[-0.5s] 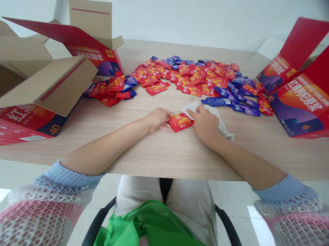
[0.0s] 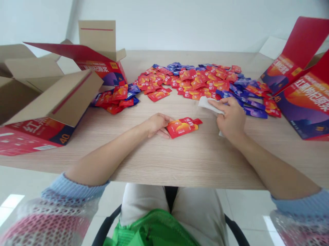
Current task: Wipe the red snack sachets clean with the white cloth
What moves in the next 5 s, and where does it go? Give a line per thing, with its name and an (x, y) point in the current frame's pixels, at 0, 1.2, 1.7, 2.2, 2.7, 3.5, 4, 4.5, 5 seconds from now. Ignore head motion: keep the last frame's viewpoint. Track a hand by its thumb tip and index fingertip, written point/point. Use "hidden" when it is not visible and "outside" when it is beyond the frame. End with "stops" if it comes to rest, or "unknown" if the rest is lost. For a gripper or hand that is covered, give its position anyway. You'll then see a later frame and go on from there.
white cloth: (212, 107) (209, 117) (190, 124) (194, 115) (209, 107) (188, 119) (210, 108) (189, 119) (201, 114)
red snack sachet: (183, 127) (182, 127) (181, 126) (181, 125) hidden hidden (183, 119) (186, 112) (184, 115)
right hand: (219, 112)/(208, 101) (217, 120)/(200, 117) (190, 136)/(173, 129) (193, 121)/(182, 115) (213, 110)/(202, 103) (197, 127)/(180, 129) (216, 113)/(203, 112) (187, 132)/(171, 130) (203, 122)/(188, 118)

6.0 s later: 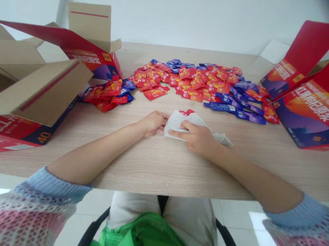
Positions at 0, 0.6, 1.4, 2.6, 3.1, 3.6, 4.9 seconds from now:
white cloth: (186, 123) (205, 110) (204, 111) (205, 109) (219, 110) (186, 127) (192, 126)
red snack sachet: (186, 113) (178, 124) (178, 122) (180, 121) (193, 119) hidden (170, 133)
left hand: (171, 127)/(178, 124) (169, 125)/(177, 124) (171, 122)/(177, 124) (181, 127)/(178, 124) (177, 124)/(175, 124) (180, 135)/(178, 135) (182, 146)/(181, 140)
right hand: (187, 135)/(171, 132) (207, 117)/(196, 109) (204, 119)/(195, 113) (212, 114)/(202, 106) (231, 106)/(229, 87) (189, 130)/(184, 120) (191, 141)/(176, 138)

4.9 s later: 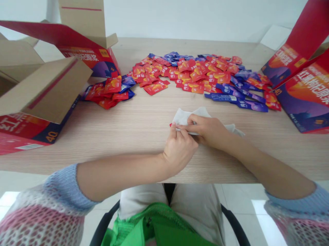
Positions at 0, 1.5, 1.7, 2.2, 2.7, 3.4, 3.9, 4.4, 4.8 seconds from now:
white cloth: (194, 118) (200, 114) (206, 110) (195, 117) (200, 112) (205, 106) stops
red snack sachet: (173, 126) (179, 123) (183, 121) (174, 121) (182, 124) (118, 84) hidden hidden hidden
left hand: (186, 137)/(184, 132) (184, 134)/(182, 131) (185, 135)/(182, 135) (184, 135)/(183, 132) (186, 139)/(184, 137) (119, 81)/(118, 81) unknown
right hand: (193, 132)/(179, 130) (204, 124)/(187, 119) (209, 120)/(195, 114) (203, 125)/(187, 122) unknown

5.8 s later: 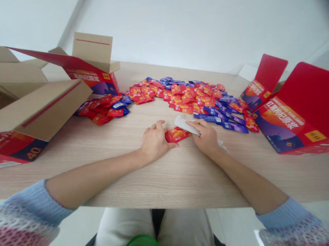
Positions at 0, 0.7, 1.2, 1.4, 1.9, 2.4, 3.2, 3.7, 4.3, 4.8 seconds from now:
white cloth: (189, 125) (194, 127) (202, 124) (196, 128) (187, 133) (199, 129) (184, 128) (200, 122) (182, 134) (198, 125)
red snack sachet: (177, 135) (175, 136) (177, 133) (174, 133) (174, 133) (174, 133) (174, 133) (173, 132) (182, 127) (178, 133)
left hand: (177, 147)/(167, 125) (176, 145)/(163, 121) (178, 145)/(168, 128) (178, 145)/(169, 131) (174, 146)/(170, 129) (176, 144)/(172, 119) (172, 139)/(161, 113) (177, 142)/(159, 111) (179, 145)/(164, 112) (175, 144)/(166, 114)
right hand: (195, 133)/(186, 123) (189, 138)/(180, 127) (198, 129)/(195, 121) (192, 134)/(187, 123) (182, 147)/(168, 137) (207, 139)/(186, 135) (174, 147)/(166, 133) (188, 129)/(183, 122) (176, 141)/(169, 137) (192, 126)/(188, 118)

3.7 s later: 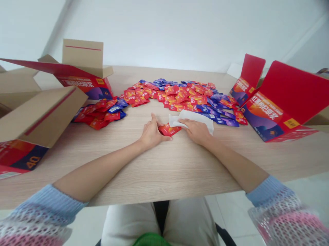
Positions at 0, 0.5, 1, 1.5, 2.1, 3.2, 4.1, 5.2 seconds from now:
white cloth: (193, 119) (177, 131) (191, 121) (178, 128) (188, 120) (182, 123) (184, 127) (187, 129)
red snack sachet: (169, 130) (178, 124) (173, 130) (172, 131) (171, 132) hidden (165, 135) (168, 130)
left hand: (173, 139)/(154, 110) (175, 141)/(159, 112) (172, 141)/(161, 113) (171, 141)/(158, 110) (173, 140)/(155, 110) (172, 140)/(157, 111) (172, 141)/(160, 113) (174, 139)/(156, 111)
right hand: (183, 126)/(178, 119) (172, 137)/(165, 134) (186, 123)/(182, 116) (172, 137)/(163, 128) (183, 129)/(176, 119) (183, 134)/(166, 136) (188, 135)/(173, 128) (179, 131)/(173, 122)

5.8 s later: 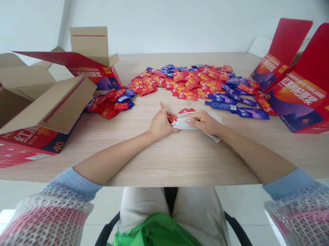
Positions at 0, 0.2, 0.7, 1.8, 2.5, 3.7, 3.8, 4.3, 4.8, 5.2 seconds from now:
white cloth: (194, 122) (201, 118) (205, 111) (197, 115) (194, 116) (196, 117) (196, 117) (197, 114) (215, 114) (198, 115)
red snack sachet: (179, 117) (179, 118) (183, 119) (176, 125) (176, 128) hidden hidden (178, 124) (182, 119) (177, 124)
left hand: (182, 130)/(164, 99) (182, 129)/(165, 99) (182, 130)/(168, 101) (181, 133)/(176, 106) (181, 132)/(172, 105) (182, 129)/(161, 95) (182, 130)/(161, 95) (181, 129)/(163, 96) (181, 127)/(159, 94) (183, 129)/(160, 94)
right hand: (186, 121)/(179, 120) (195, 113)/(188, 113) (210, 103)/(207, 94) (191, 122)/(186, 118) (178, 130)/(171, 121) (176, 127)/(167, 125) (177, 128)/(172, 127) (184, 120)/(181, 121) (193, 111)/(194, 114) (181, 120)/(178, 120)

